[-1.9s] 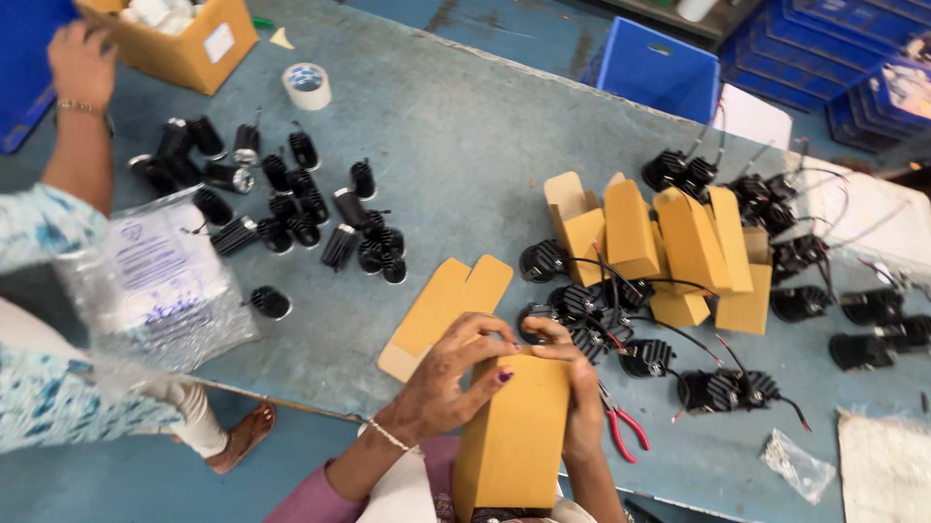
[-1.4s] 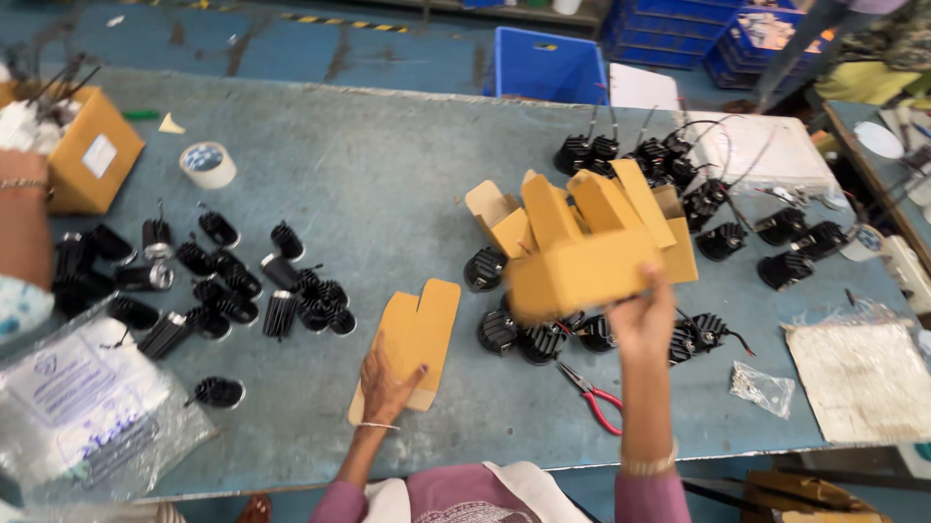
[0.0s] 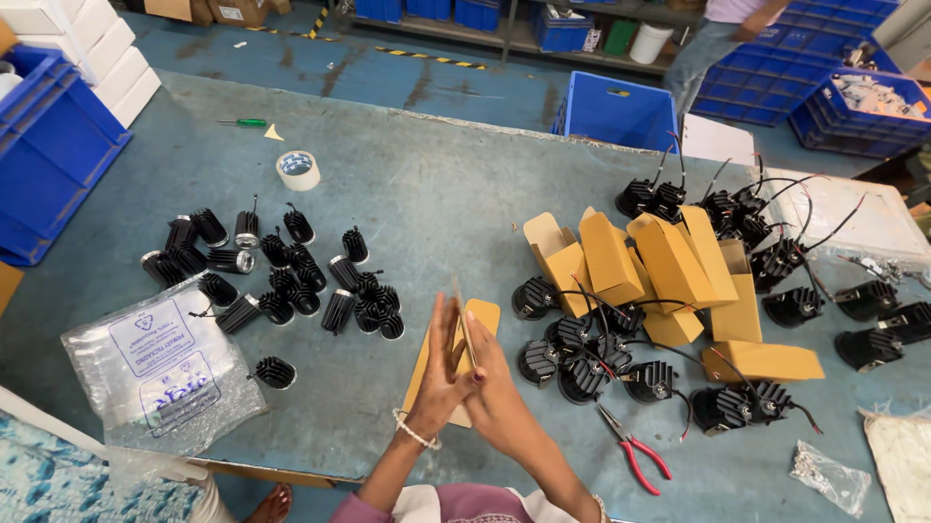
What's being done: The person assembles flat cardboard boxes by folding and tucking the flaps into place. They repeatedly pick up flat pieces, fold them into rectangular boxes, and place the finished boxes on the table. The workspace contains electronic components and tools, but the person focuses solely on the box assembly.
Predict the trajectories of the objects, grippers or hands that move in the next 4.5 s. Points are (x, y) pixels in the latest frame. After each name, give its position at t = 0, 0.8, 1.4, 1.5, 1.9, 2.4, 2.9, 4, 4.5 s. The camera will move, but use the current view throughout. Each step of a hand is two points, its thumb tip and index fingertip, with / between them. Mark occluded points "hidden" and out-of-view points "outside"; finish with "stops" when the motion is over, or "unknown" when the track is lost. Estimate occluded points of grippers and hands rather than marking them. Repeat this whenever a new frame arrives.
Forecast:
brown cardboard box: (464, 331) (459, 380) (482, 393) (481, 394) (490, 407) (495, 412) (493, 414) (488, 417) (487, 425)
left hand: (474, 372)/(441, 308) (438, 330)/(420, 305) (465, 329)/(461, 283) (474, 333)/(477, 295) (481, 354)/(492, 329) (492, 361)/(494, 371) (481, 341)/(484, 376) (463, 350)/(475, 341) (469, 376)/(473, 365)
right hand: (460, 386)/(467, 325) (479, 360)/(469, 329) (526, 306)/(510, 277) (526, 304)/(499, 285) (527, 334)/(497, 343) (518, 350)/(521, 295) (529, 324)/(514, 329) (521, 350)/(502, 340) (521, 365)/(501, 363)

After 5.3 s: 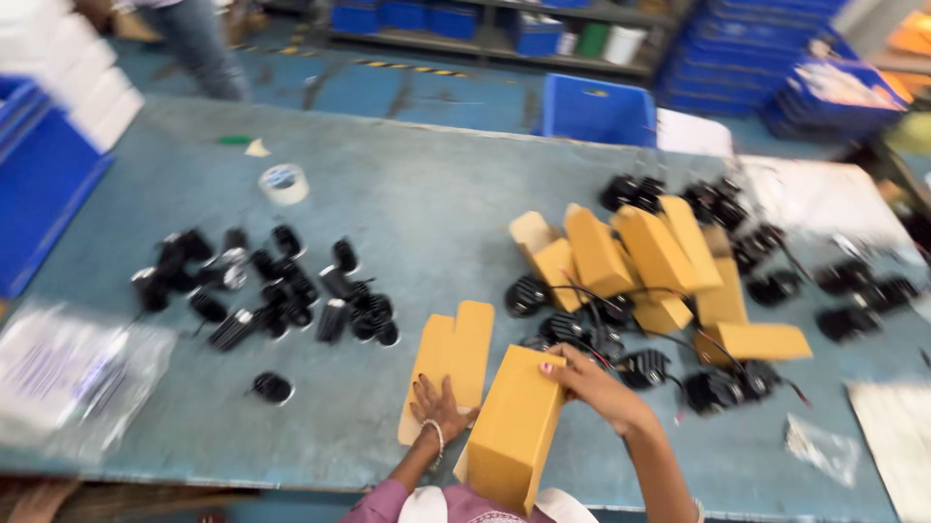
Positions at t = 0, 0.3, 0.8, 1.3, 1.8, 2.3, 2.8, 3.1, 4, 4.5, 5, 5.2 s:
brown cardboard box: (514, 424) (623, 311) (679, 241) (671, 245) stops
brown cardboard box: (448, 363) (448, 363) (448, 363) (447, 366) (439, 366) (442, 383) (443, 361) (444, 355) (464, 386) (464, 390) (482, 398) (487, 399)
left hand: (487, 400)/(444, 358) (489, 405)/(445, 350) (485, 406)/(440, 347) (418, 367)/(429, 347) (409, 356)/(400, 344) (437, 349)/(406, 326) (439, 343)/(413, 321) (433, 351)/(413, 323) (439, 319)/(445, 311) (438, 332)/(455, 330) (466, 342)/(472, 350) (471, 336)/(474, 354)
right hand: (550, 362)/(543, 361) (689, 322)/(672, 311) (664, 275)/(679, 271) (475, 341)/(490, 324) (462, 342)/(454, 329) (450, 365)/(444, 333) (448, 367)/(446, 337) (449, 363)/(457, 332) (487, 292)/(460, 308) (487, 314)/(477, 331) (504, 329)/(491, 305) (509, 318)/(504, 307)

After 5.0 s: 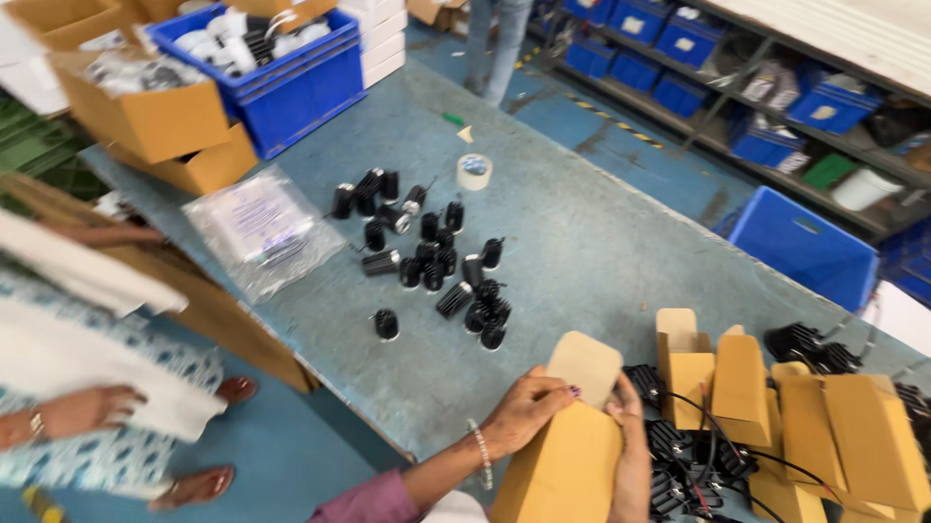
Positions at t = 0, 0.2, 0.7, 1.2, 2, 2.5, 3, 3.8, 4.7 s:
brown cardboard box: (564, 458) (568, 461) (577, 451) (575, 446) (512, 391) (487, 406) (536, 436) (590, 490) (616, 498)
left hand: (573, 396)/(571, 405) (578, 393)/(569, 410) (582, 360)/(566, 393) (568, 372)/(558, 365) (476, 353)/(488, 349) (442, 369)/(452, 357) (502, 392)/(501, 389) (569, 434)/(568, 427) (500, 446)/(500, 417)
right hand: (617, 407)/(612, 375) (624, 399)/(622, 385) (622, 375)/(616, 381) (607, 382)/(594, 362) (547, 328)/(531, 322) (529, 332)/(513, 326) (578, 370)/(558, 364) (640, 411)/(591, 404) (692, 465)/(674, 458)

